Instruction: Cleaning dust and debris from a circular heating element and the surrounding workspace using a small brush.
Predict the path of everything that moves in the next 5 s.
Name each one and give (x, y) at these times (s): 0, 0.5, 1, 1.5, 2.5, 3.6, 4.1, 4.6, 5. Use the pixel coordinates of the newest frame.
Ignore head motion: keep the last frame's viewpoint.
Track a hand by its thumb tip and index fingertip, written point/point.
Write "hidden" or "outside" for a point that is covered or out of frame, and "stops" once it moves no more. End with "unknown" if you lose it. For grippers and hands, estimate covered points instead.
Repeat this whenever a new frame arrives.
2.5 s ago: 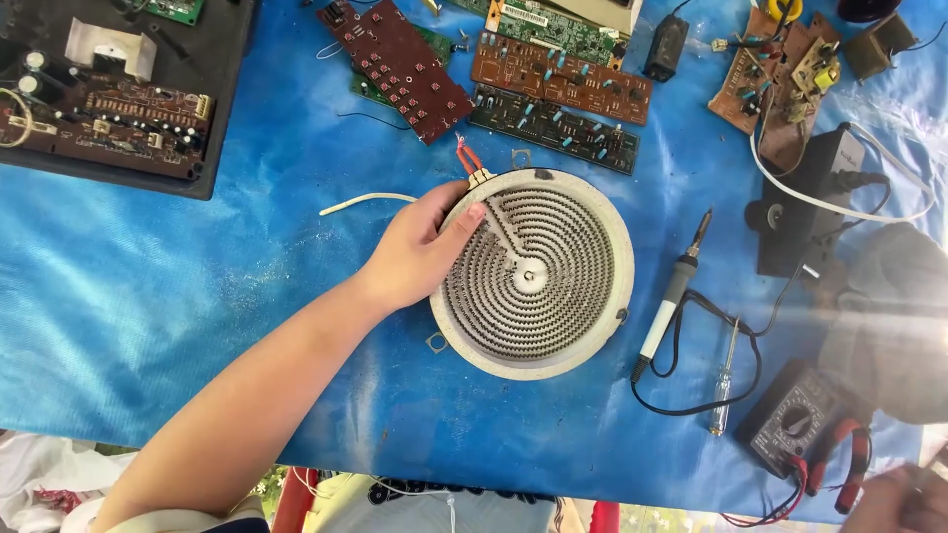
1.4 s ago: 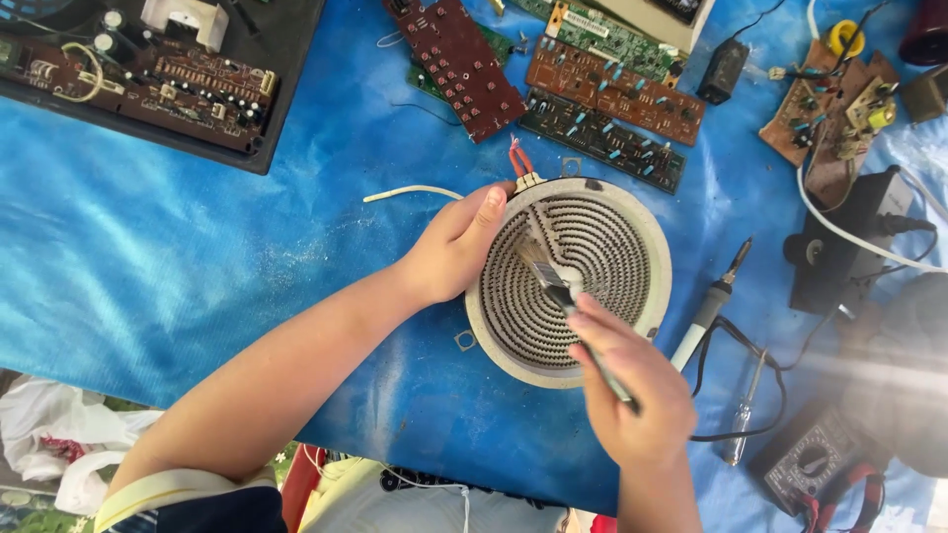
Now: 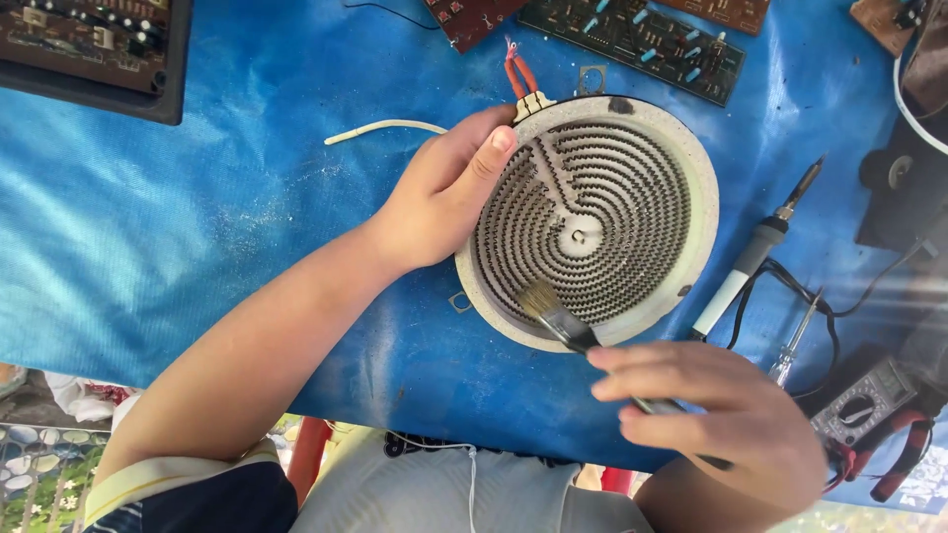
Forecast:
round coiled heating element: (584, 228) (585, 228) (588, 227) (590, 227) (597, 226) stops
small black-handled paintbrush: (607, 363) (715, 344) (736, 353) (708, 362) (713, 370) (723, 338) (734, 326) (701, 350) (692, 347)
left hand: (509, 130)/(539, 138) (510, 133)/(540, 149) (516, 133)/(546, 141) (518, 135)/(548, 129) (522, 135)/(549, 141) (527, 139)/(553, 137) (529, 137)/(554, 141) (532, 137)/(551, 142) (527, 138)/(555, 120)
right hand: (632, 418)/(626, 431) (747, 336)/(786, 348) (755, 375)/(771, 374) (719, 382)/(732, 386) (745, 434)/(754, 429) (722, 363)/(728, 382) (741, 337)/(730, 364) (728, 420)/(725, 393) (706, 412)/(697, 381)

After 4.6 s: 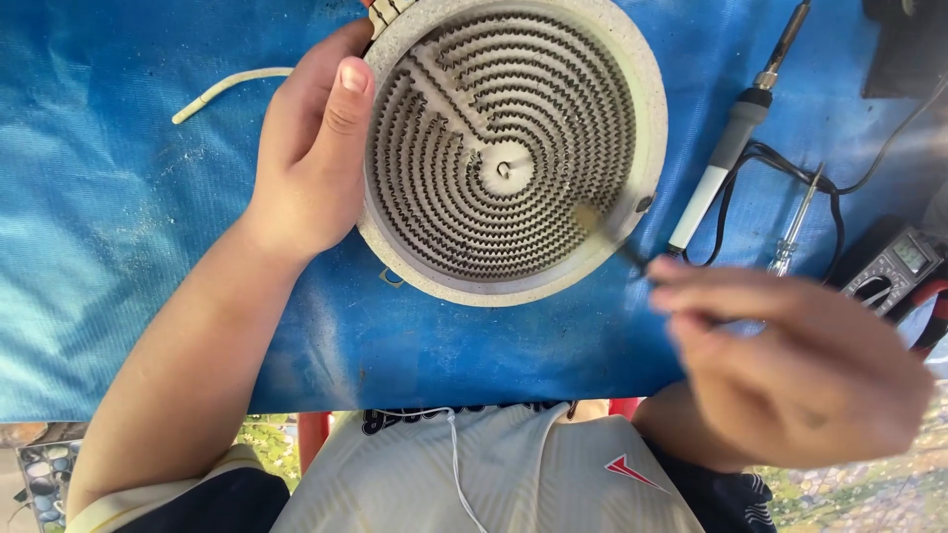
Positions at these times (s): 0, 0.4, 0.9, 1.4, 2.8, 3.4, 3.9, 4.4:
small black-handled paintbrush: (661, 278) (649, 277) (596, 308) (586, 306) (555, 335) (549, 327) (658, 310) (618, 320)
left hand: (353, 63)/(425, 56) (349, 67)/(418, 24) (351, 72)/(418, 18) (347, 72)/(397, 87) unknown
right hand: (699, 352)/(689, 326) (672, 348)/(656, 318) (651, 374)/(642, 377) (624, 404)/(614, 376) (590, 397)/(563, 385) (604, 375)/(575, 368) (659, 328)/(677, 325) (663, 340)/(638, 341)

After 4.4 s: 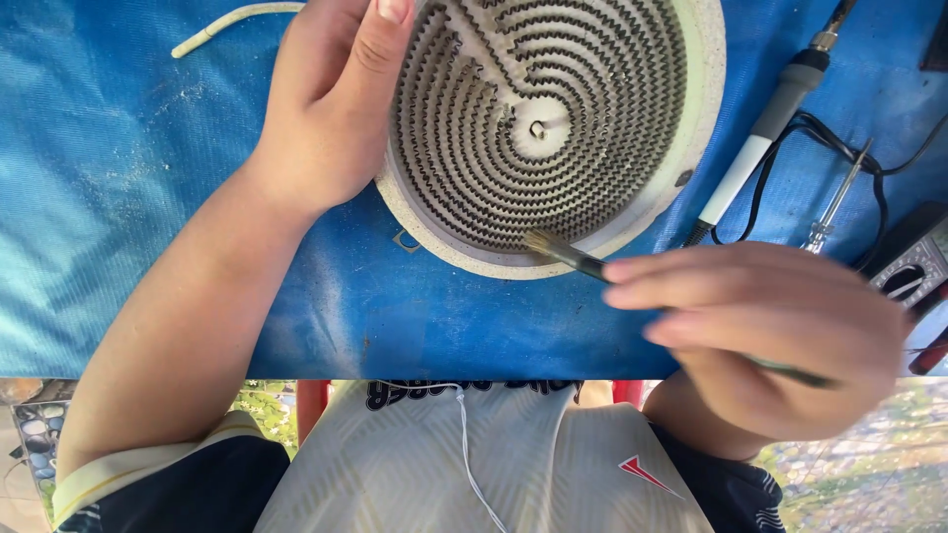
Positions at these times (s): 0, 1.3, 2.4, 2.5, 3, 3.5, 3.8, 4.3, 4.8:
small black-handled paintbrush: (655, 298) (778, 208) (724, 176) (769, 200) (761, 101) (636, 79) (756, 75) (561, 121) (615, 52)
right hand: (703, 321)/(678, 321) (783, 247)/(781, 274) (758, 232)/(737, 267) (796, 230)/(756, 260) (801, 147)/(737, 193) (700, 166)/(661, 199) (804, 147)/(740, 171) (559, 131)/(582, 168) (611, 84)/(625, 149)

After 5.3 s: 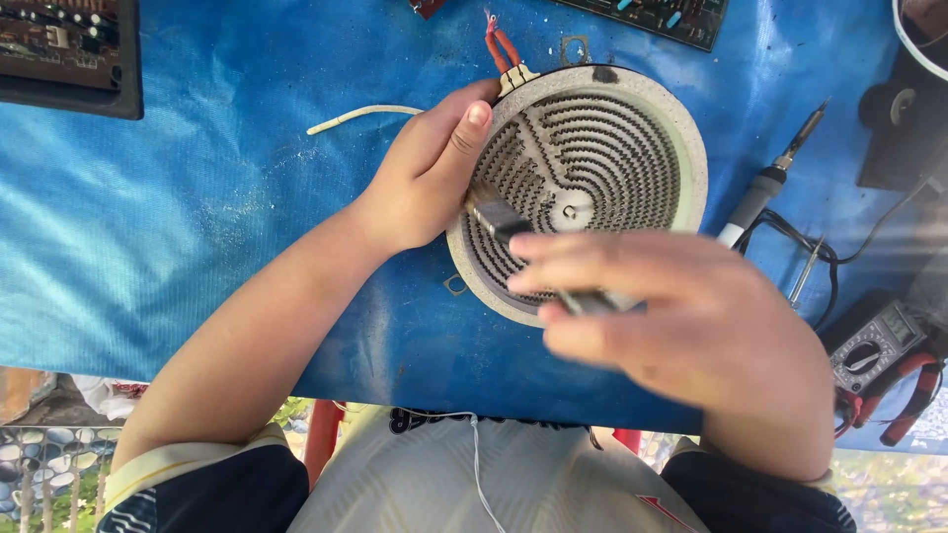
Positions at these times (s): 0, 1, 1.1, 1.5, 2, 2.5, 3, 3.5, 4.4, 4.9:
small black-handled paintbrush: (541, 264) (591, 344) (576, 326) (589, 360) (599, 360) (576, 330) (574, 285) (554, 260) (584, 319) (599, 332)
left hand: (485, 105)/(525, 111) (487, 106)/(519, 124) (488, 106)/(515, 131) (484, 106)/(525, 122) (486, 107)/(523, 124) (483, 108)/(511, 134) (484, 109)/(507, 136) (483, 106)/(502, 139) (489, 106)/(517, 131) (491, 106)/(517, 132)
right hand: (556, 336)/(557, 346) (635, 383)/(635, 413) (603, 365)/(568, 351) (631, 422)/(638, 434) (624, 423)/(605, 412) (597, 383)/(562, 340) (589, 351)/(573, 344) (583, 316)/(550, 333) (654, 347)/(626, 384) (646, 348)/(592, 376)

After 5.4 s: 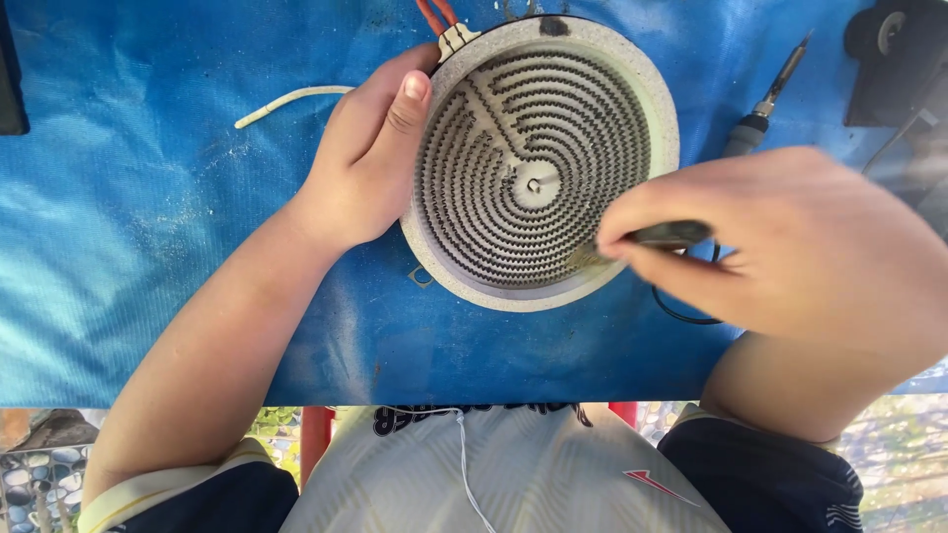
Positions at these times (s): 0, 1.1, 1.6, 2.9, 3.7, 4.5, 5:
round coiled heating element: (538, 170) (541, 184) (545, 180) (542, 179) (546, 180) (550, 181) (556, 165)
small black-handled paintbrush: (634, 241) (737, 252) (657, 301) (584, 329) (730, 258) (814, 247) (877, 268)
left hand: (421, 75)/(479, 71) (430, 67)/(480, 90) (431, 72)/(476, 103) (413, 80)/(457, 79) (431, 89)/(459, 104) (442, 92)/(465, 78) (450, 184)/(412, 100)
right hand: (622, 264)/(607, 263) (733, 246)/(733, 250) (665, 289)/(651, 304) (612, 353)/(619, 375) (748, 248)/(761, 285) (800, 261)/(823, 282) outside

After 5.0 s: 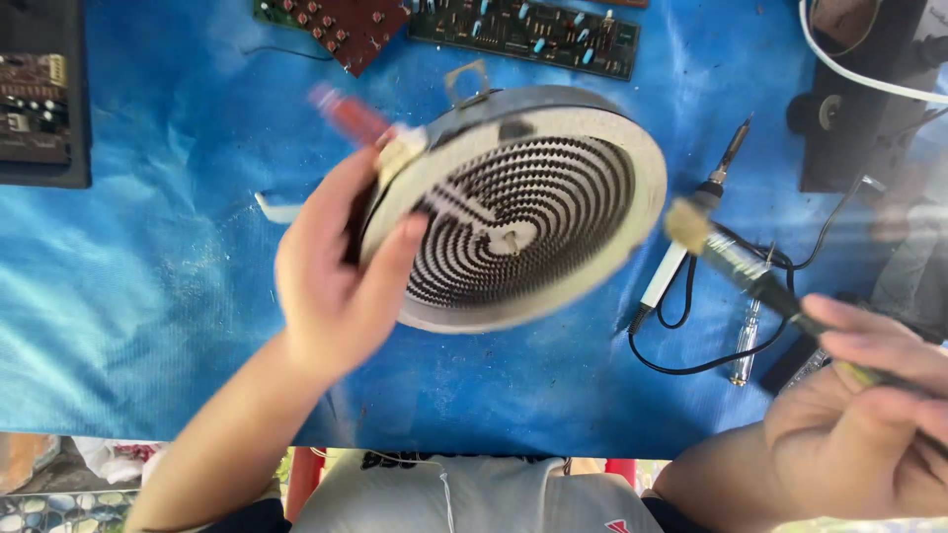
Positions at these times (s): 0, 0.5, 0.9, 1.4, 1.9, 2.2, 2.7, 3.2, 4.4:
round coiled heating element: (508, 219) (479, 291) (451, 247) (432, 224) (483, 193) (486, 219) (483, 217) (485, 222) (493, 237)
small black-handled paintbrush: (807, 314) (891, 320) (905, 316) (898, 296) (804, 310) (622, 296) (650, 310) (598, 362) (571, 324)
left hand: (415, 233)/(390, 167) (415, 350)/(420, 294) (394, 336)/(374, 270) (300, 275)/(303, 272) (388, 159)/(375, 168) (403, 181)/(400, 176) (383, 197)/(390, 179) (385, 222)/(394, 194) (419, 294)/(412, 229)
right hand: (895, 405)/(895, 385) outside outside outside (861, 374)/(842, 339) (643, 347)/(624, 349) (660, 345)/(650, 340) (642, 399)/(617, 401) (598, 376)/(559, 363)

